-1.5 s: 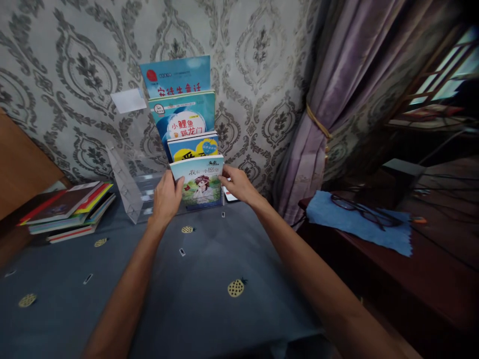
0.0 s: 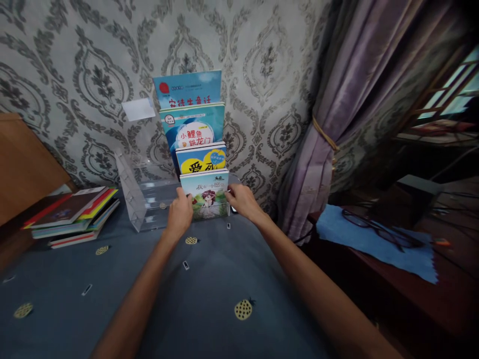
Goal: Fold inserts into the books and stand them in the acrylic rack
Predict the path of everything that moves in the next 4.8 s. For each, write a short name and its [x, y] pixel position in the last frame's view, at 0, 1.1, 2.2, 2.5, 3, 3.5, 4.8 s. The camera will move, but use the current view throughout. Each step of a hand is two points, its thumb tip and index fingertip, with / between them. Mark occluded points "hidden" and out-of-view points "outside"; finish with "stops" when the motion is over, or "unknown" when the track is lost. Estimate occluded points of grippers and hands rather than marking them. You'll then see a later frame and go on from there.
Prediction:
left hand: [189, 196]/[186, 195] [187, 196]/[188, 194] [188, 198]/[185, 193] [187, 200]/[184, 192] [131, 207]/[131, 211] [85, 217]/[81, 211] [64, 236]/[69, 217]
right hand: [226, 192]/[225, 195] [227, 192]/[225, 195] [227, 195]/[226, 199] [229, 196]/[228, 199] [207, 236]/[217, 242] [190, 244]/[198, 251] [191, 244]/[199, 252]

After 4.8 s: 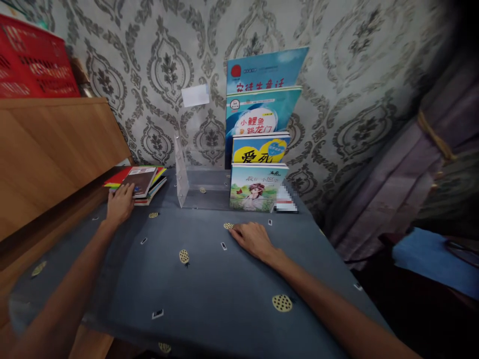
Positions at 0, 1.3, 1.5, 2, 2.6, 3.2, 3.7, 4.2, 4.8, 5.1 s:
dark blue book with gold title and brown back: [137, 182] [162, 243] [185, 254] [226, 266] [225, 265] [228, 256] [230, 262] [228, 266] [228, 316] [243, 307]
left hand: [132, 197]/[135, 184] [160, 267]/[170, 252] [182, 284]/[194, 267] [234, 325]/[235, 285] [221, 249]/[228, 239] [219, 248]/[227, 236] [235, 327]/[253, 317] [225, 335]/[238, 294] [204, 352]/[236, 343] [219, 313]/[230, 284]
right hand: [231, 229]/[236, 239] [230, 229]/[235, 238] [231, 230]/[236, 238] [233, 224]/[234, 229] [230, 242]/[227, 226] [234, 237]/[229, 224] [235, 235]/[228, 224] [234, 236]/[226, 233] [259, 305]/[239, 284] [262, 303]/[246, 274]

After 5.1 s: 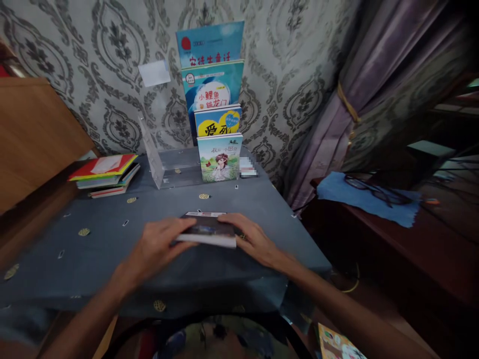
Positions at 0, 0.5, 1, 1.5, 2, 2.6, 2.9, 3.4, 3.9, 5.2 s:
dark blue book with gold title and brown back: [207, 228] [206, 191] [208, 194] [189, 210] [194, 208] [196, 207] [197, 206] [196, 206] [194, 211] [203, 203]
left hand: [194, 241]/[200, 222] [181, 179]/[192, 185] unknown
right hand: [228, 235]/[217, 221] [228, 175]/[220, 179] [223, 156]/[220, 167] [214, 197]/[220, 201] [227, 190]/[224, 193] [227, 189]/[223, 193] [228, 189]/[224, 192] [231, 185]/[227, 191] [225, 198]/[222, 201] [218, 190]/[212, 185]

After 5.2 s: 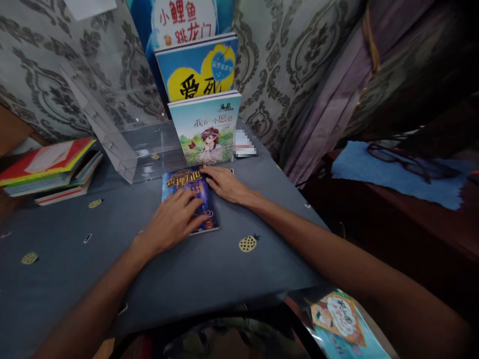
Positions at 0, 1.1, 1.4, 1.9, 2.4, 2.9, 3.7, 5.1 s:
left hand: [203, 213]/[199, 204] [210, 223]/[212, 214] [213, 229]/[210, 216] [204, 211]/[211, 204] [203, 186]/[205, 173] [201, 187]/[203, 176] [177, 193]/[171, 181] [164, 188]/[164, 183]
right hand: [207, 180]/[197, 173] [217, 199]/[205, 199] [214, 206]/[205, 203] [207, 229]/[198, 198] [208, 231]/[198, 190] [208, 231]/[199, 198] [196, 210]/[196, 187] [192, 201]/[200, 172]

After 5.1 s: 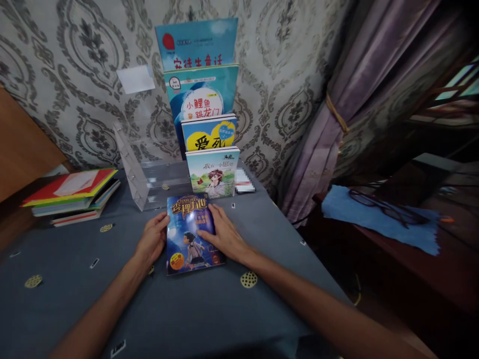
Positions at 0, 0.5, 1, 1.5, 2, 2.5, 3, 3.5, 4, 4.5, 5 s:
dark blue book with gold title and brown back: [192, 233] [195, 219] [194, 202] [202, 195] [216, 165] [215, 168] [214, 174] stops
left hand: [174, 217]/[174, 213] [172, 205]/[173, 199] [180, 206]/[182, 197] [184, 200]/[186, 197] [193, 175]/[197, 172] [197, 174]/[198, 164] [199, 175]/[191, 150] [196, 178]/[186, 155] [194, 178]/[190, 163] [193, 178]/[193, 169] [192, 179]/[194, 169]
right hand: [197, 231]/[205, 204] [208, 213]/[203, 207] [218, 208]/[213, 201] [225, 199]/[220, 193] [234, 169]/[228, 162] [231, 170]/[227, 165] [237, 167]/[233, 156] [234, 178]/[230, 166] [231, 180]/[227, 171] [231, 177]/[229, 164] [230, 177]/[227, 165]

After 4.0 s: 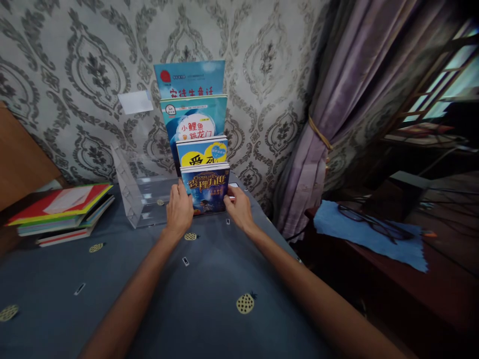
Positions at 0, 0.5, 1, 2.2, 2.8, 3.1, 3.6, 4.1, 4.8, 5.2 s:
left hand: [188, 194]/[185, 180] [187, 194]/[187, 185] [186, 195]/[189, 185] [182, 201]/[187, 195] [185, 204]/[188, 194] [185, 205]/[189, 194] [186, 204]/[182, 182] [187, 202]/[182, 181] [186, 201]/[183, 182] [185, 198]/[180, 181]
right hand: [225, 196]/[220, 188] [224, 193]/[222, 180] [223, 193]/[221, 181] [222, 203]/[221, 191] [223, 206]/[222, 196] [223, 205]/[220, 197] [224, 200]/[223, 186] [222, 200]/[220, 188] [223, 203]/[220, 190] [225, 200]/[224, 184]

